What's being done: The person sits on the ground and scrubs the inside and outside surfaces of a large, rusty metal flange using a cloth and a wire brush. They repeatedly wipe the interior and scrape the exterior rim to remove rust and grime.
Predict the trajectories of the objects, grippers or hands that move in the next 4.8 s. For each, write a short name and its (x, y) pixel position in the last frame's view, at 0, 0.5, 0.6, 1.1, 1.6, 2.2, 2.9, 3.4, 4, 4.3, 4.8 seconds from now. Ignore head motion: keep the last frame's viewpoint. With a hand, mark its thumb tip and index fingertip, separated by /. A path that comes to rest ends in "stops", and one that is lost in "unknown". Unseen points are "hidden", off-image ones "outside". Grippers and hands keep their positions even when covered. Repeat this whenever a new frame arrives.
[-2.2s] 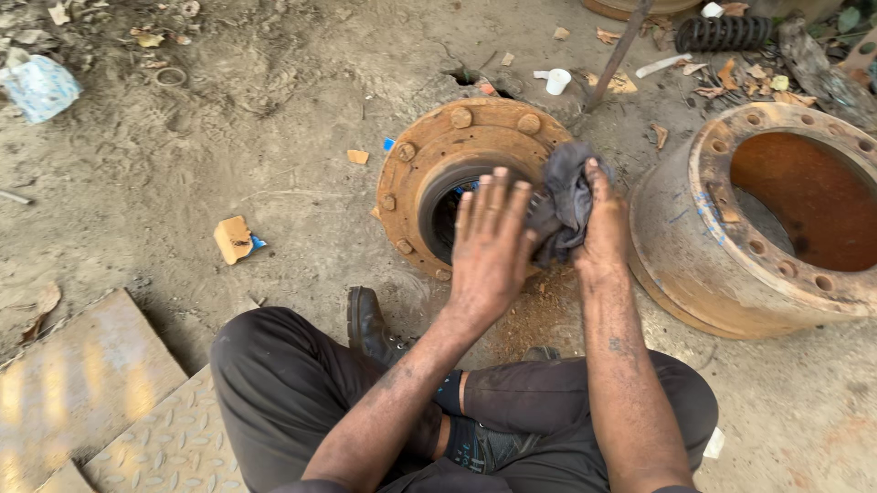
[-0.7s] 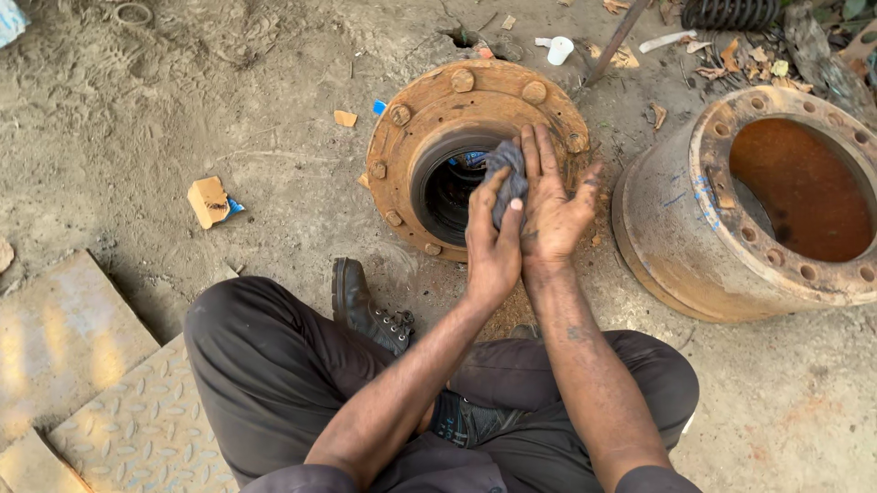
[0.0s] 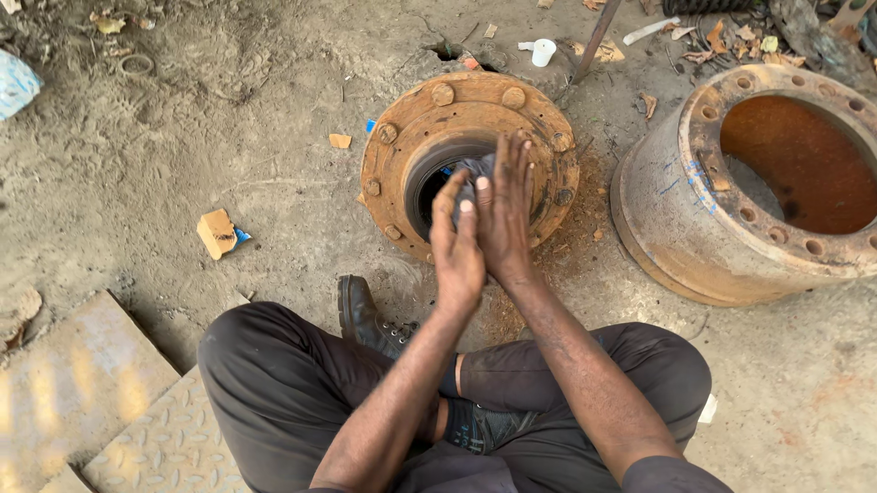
dark grey cloth rag: (474, 178) (453, 166) (452, 162) (465, 194) (466, 158) (456, 148) (490, 166) (498, 179) (512, 182) (581, 159) (506, 110)
left hand: (466, 204)/(462, 176) (459, 184)/(455, 149) (453, 179)/(452, 145) (463, 186)/(471, 179) (436, 142)/(447, 121) (407, 126)/(437, 107) (513, 187)/(488, 116) (491, 197)/(479, 152) (520, 210)/(487, 99) (505, 124)/(471, 59) (477, 84)/(464, 96)
right hand: (483, 182)/(509, 138) (448, 203)/(474, 149) (448, 197)/(459, 150) (471, 195)/(465, 195) (558, 140)/(548, 129) (493, 169)/(493, 162) (527, 153)/(502, 160) (515, 164)/(522, 119) (493, 194)/(497, 141) (591, 149)/(602, 123) (496, 132)/(486, 112)

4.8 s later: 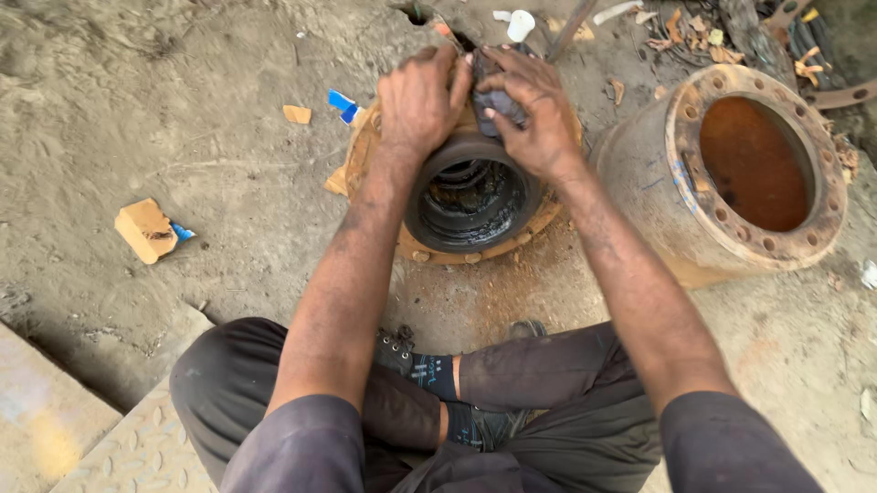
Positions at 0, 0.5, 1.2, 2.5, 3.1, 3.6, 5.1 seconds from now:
rusty metal wheel hub flange: (463, 167) (463, 165) (463, 166) (487, 172) (481, 176) (480, 166) (469, 169)
dark grey cloth rag: (500, 93) (559, 189) (558, 145) (549, 205) (587, 169) (564, 154) (481, 261)
left hand: (465, 58)/(447, 70) (464, 62)/(444, 68) (466, 66)/(444, 70) (460, 61)/(445, 54) (464, 65)/(443, 70) (463, 66)/(446, 66) (469, 62)/(441, 54)
right hand: (487, 116)/(479, 94) (559, 204)/(545, 191) (554, 154)/(549, 145) (545, 217)/(548, 184) (593, 185)/(584, 155) (553, 166)/(558, 141) (480, 254)/(500, 247)

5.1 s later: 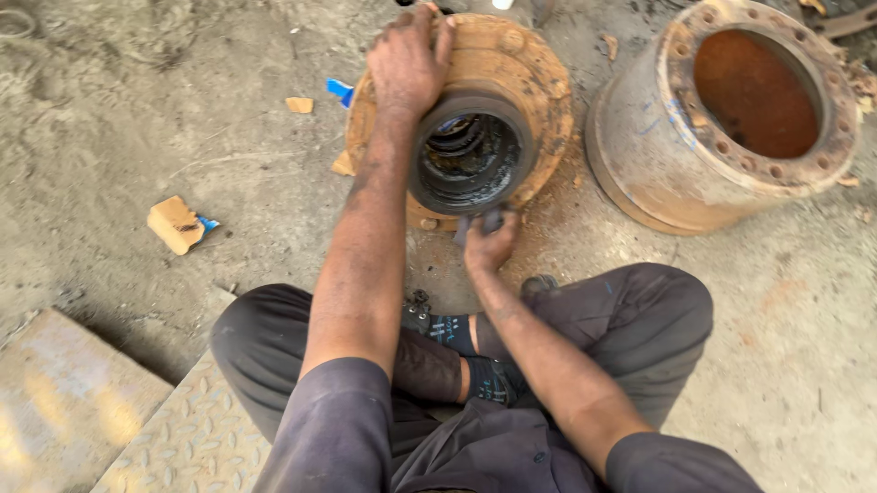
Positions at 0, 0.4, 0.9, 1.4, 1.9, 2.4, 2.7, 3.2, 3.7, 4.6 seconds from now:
rusty metal wheel hub flange: (460, 122) (467, 115) (461, 112) (375, 134) (398, 125) (405, 127) (399, 131) (397, 135) (420, 129) (419, 123)
dark grey cloth rag: (481, 223) (428, 233) (330, 191) (372, 44) (353, 158) (373, 188) (353, 219) (348, 98) (358, 216) (365, 204)
left hand: (452, 20)/(425, 16) (457, 20)/(435, 16) (448, 28)/outside (242, 22)/(285, 38) (295, 50)/(318, 71) (291, 61)/(316, 81) (281, 62)/(308, 81) (287, 65)/(316, 88) (305, 65)/(328, 84) (320, 67)/(339, 88)
right hand: (479, 216)/(498, 208) (435, 218)/(445, 215) (338, 205)/(347, 182) (392, 56)/(382, 5) (347, 181)/(331, 148) (385, 236)/(359, 208) (371, 232)/(352, 223) (380, 130)/(355, 104) (371, 225)/(353, 219) (378, 232)/(355, 217)

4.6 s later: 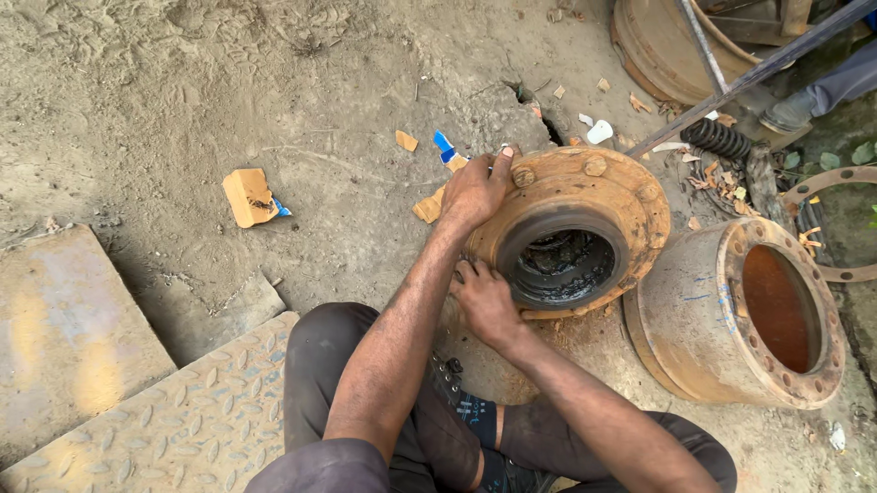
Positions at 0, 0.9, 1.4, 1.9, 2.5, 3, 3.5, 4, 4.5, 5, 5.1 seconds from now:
dark grey cloth rag: (462, 268) (592, 189) (612, 324) (621, 373) (603, 384) stops
small wire brush: (739, 301) (739, 301) (739, 301) (739, 301) (739, 301) (722, 299) (723, 295) (729, 309) (725, 308) (656, 254) (652, 242)
left hand: (508, 151)/(494, 165) (501, 148)/(486, 166) (508, 158)/(494, 166) (506, 168)/(498, 181) (525, 178)/(499, 165) stops
right hand: (461, 298)/(446, 275) (604, 199)/(610, 182) (643, 319)/(649, 298) (640, 374)/(642, 347) (710, 302)/(721, 293) (731, 306)/(734, 305) (731, 305)/(730, 306) (734, 313)/(733, 316) (735, 310)/(725, 310) (663, 263)/(654, 255) (654, 251)/(648, 243)

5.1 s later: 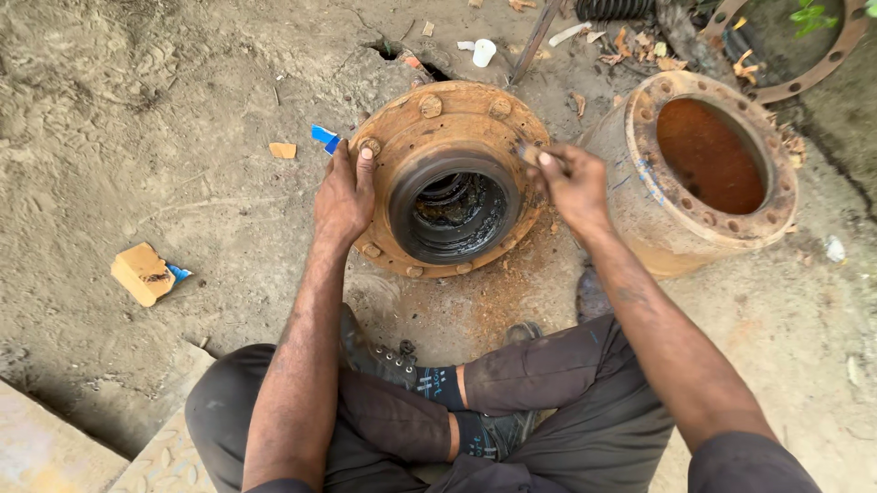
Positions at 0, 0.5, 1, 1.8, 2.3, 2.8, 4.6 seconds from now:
rusty metal wheel hub flange: (445, 178) (443, 178) (440, 178) (436, 182) (439, 182) (435, 182) (404, 243)
small wire brush: (532, 153) (518, 173) (496, 139) (407, 151) (386, 168) (401, 147) hidden
left hand: (366, 151)/(337, 142) (375, 149)/(348, 117) (340, 137)/(356, 118) (348, 138)/(358, 119) (337, 138)/(361, 118) (333, 139)/(362, 121) (334, 171)/(347, 150)
right hand: (542, 161)/(537, 155) (527, 179)/(525, 173) (504, 141)/(503, 130) (420, 148)/(421, 143) (414, 159)/(409, 152) (419, 141)/(421, 138) (353, 182)/(352, 167)

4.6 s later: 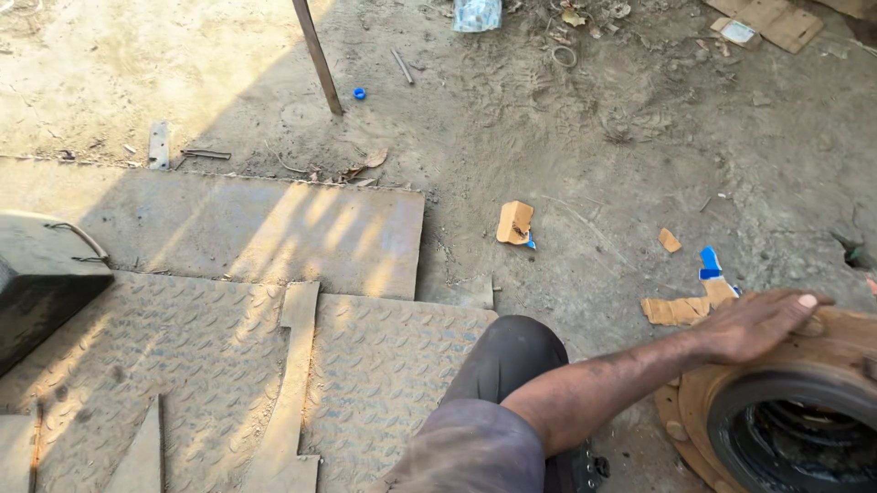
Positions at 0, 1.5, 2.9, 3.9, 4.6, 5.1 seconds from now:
rusty metal wheel hub flange: (781, 404) outside outside stops
left hand: (813, 298)/(830, 293) (865, 290)/outside (870, 288)/outside (864, 289)/(875, 272) (864, 296)/(868, 275) (856, 294)/(863, 274)
right hand: (809, 319)/(822, 309) outside outside outside outside outside

